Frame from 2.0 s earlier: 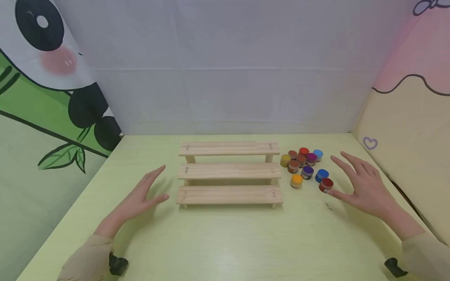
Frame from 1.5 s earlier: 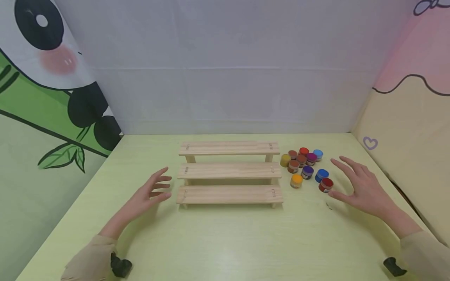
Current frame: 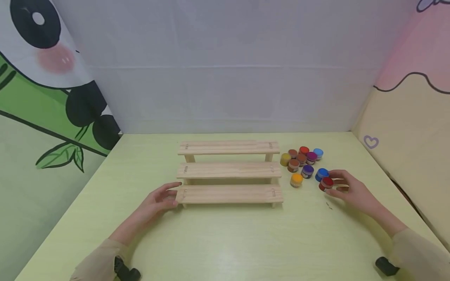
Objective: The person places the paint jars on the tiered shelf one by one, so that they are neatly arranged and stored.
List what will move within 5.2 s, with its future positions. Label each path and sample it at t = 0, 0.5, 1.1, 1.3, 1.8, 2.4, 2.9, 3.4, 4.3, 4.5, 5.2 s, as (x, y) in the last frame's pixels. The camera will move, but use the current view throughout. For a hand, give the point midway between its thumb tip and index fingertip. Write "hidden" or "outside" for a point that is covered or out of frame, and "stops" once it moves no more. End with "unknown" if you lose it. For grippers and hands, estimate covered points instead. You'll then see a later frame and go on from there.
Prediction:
dark red paint jar: (326, 184) (326, 183) (327, 183) (326, 183) (328, 184) (332, 175) (324, 162) (311, 148) (281, 133) (274, 129) (243, 123)
right hand: (319, 180) (318, 182) (318, 181) (319, 182) (320, 183) (323, 175) (317, 162) (302, 148) (273, 132) (266, 128) (235, 123)

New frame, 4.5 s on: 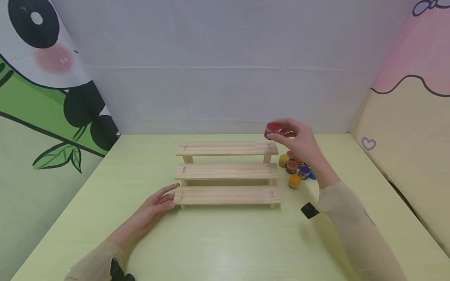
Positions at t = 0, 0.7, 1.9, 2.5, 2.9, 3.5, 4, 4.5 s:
dark red paint jar: (272, 130) (241, 125) (199, 139) (195, 141) (195, 144) stops
right hand: (264, 129) (234, 124) (192, 138) (187, 141) stops

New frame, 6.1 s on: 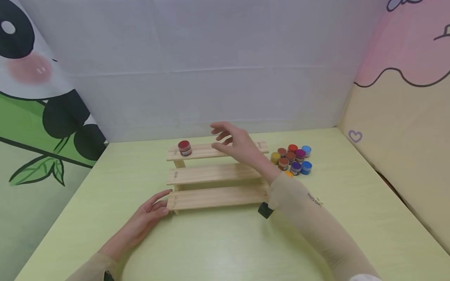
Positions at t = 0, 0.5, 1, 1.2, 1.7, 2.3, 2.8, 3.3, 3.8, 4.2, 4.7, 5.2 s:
orange-yellow paint jar: (288, 175) (288, 175) (288, 175) (288, 175) (288, 175) (288, 175) (288, 175) (288, 175) (288, 175) (288, 175) (282, 188) (282, 189)
right hand: (206, 136) (215, 133) (228, 126) (236, 127) (253, 125) (265, 131) (274, 141) (276, 159) (275, 177) (275, 182) stops

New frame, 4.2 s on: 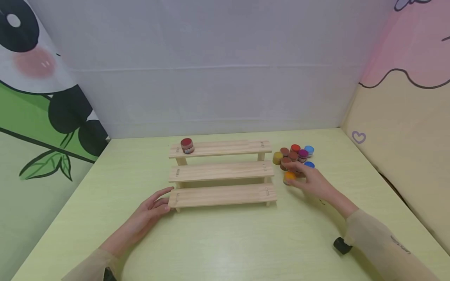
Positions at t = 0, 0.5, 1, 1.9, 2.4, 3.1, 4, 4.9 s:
orange-yellow paint jar: (289, 178) (287, 177) (286, 177) (289, 176) (290, 174) (289, 165) (290, 149) (280, 139)
right hand: (278, 173) (278, 176) (278, 176) (279, 175) (280, 172) (281, 165) (281, 148) (271, 136)

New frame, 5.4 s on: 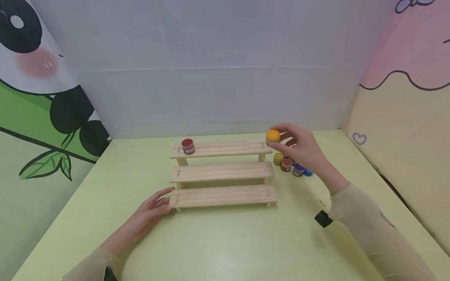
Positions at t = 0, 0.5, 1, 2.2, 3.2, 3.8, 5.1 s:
orange-yellow paint jar: (273, 137) (264, 136) (252, 136) (220, 135) (211, 137) (209, 141) (210, 144)
right hand: (264, 137) (256, 137) (244, 136) (212, 135) (203, 136) (202, 140) (202, 143)

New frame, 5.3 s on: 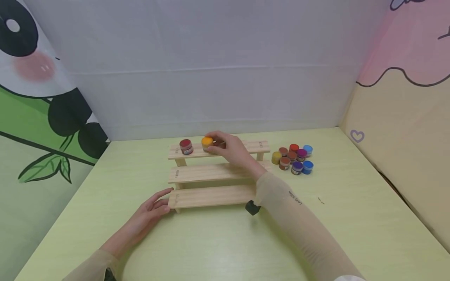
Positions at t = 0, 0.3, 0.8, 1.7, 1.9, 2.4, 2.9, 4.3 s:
right hand: (200, 143) (200, 142) (202, 140) (219, 133) (224, 133) (238, 135) (251, 141) (284, 152)

